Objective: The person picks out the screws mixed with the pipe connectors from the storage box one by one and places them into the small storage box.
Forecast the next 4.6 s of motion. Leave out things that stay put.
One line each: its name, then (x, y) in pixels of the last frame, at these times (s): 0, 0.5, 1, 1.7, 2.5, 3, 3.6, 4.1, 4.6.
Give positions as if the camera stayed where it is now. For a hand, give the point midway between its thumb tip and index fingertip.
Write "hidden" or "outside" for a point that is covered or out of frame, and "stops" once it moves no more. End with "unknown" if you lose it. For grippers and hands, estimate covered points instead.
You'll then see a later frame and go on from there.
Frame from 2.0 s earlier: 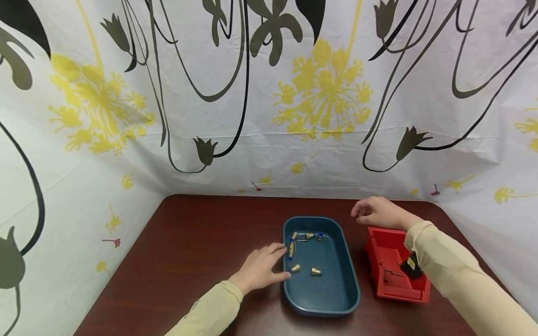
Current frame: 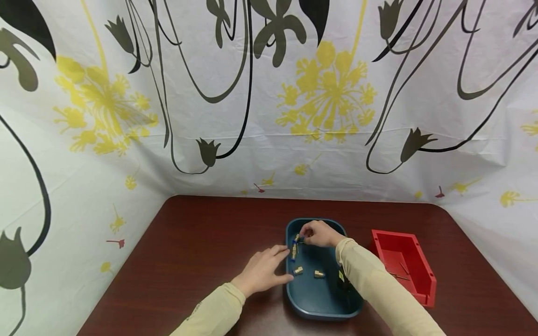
small silver screw: (303, 243) (303, 243) (303, 243) (303, 244) (304, 245) (305, 240) (312, 232) (321, 227) (337, 223)
right hand: (308, 239) (307, 241) (307, 245) (307, 250) (310, 248) (310, 241) (317, 232) (325, 228) (342, 224)

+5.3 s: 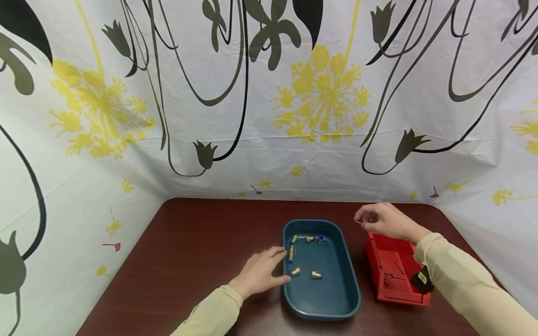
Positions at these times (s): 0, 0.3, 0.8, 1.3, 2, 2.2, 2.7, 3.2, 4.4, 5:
small silver screw: (360, 222) (370, 225) (382, 232) (390, 236) (384, 267) stops
right hand: (364, 225) (376, 227) (388, 233) (396, 239) (386, 233) (372, 227) (334, 224) (312, 234) (300, 246) (301, 249)

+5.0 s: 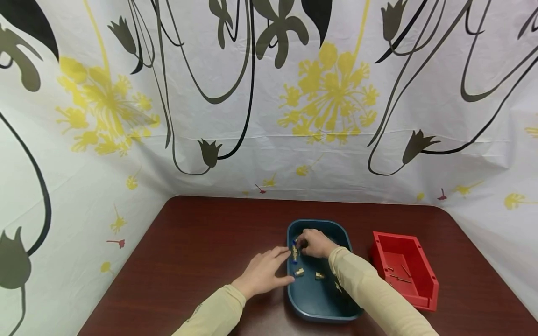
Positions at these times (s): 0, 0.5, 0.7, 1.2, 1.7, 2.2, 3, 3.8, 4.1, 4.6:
small silver screw: (299, 251) (301, 252) (302, 253) (302, 255) (302, 255) (304, 253) (306, 239) (316, 228) (326, 224) (342, 222)
right hand: (305, 250) (309, 254) (310, 255) (309, 255) (308, 257) (310, 256) (310, 240) (323, 229) (332, 225) (350, 224)

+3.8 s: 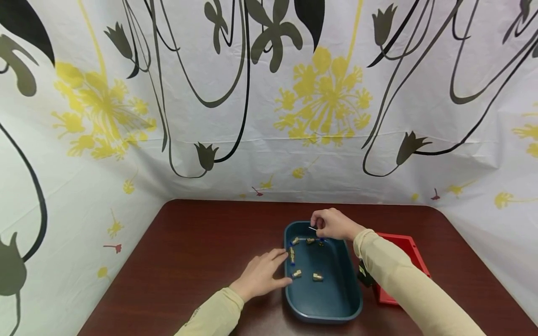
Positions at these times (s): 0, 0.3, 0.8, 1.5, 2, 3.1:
small silver screw: (313, 229) (323, 224) (338, 223) (364, 221) (381, 225) (391, 266)
right hand: (319, 230) (328, 226) (345, 224) (371, 223) (390, 228) unknown

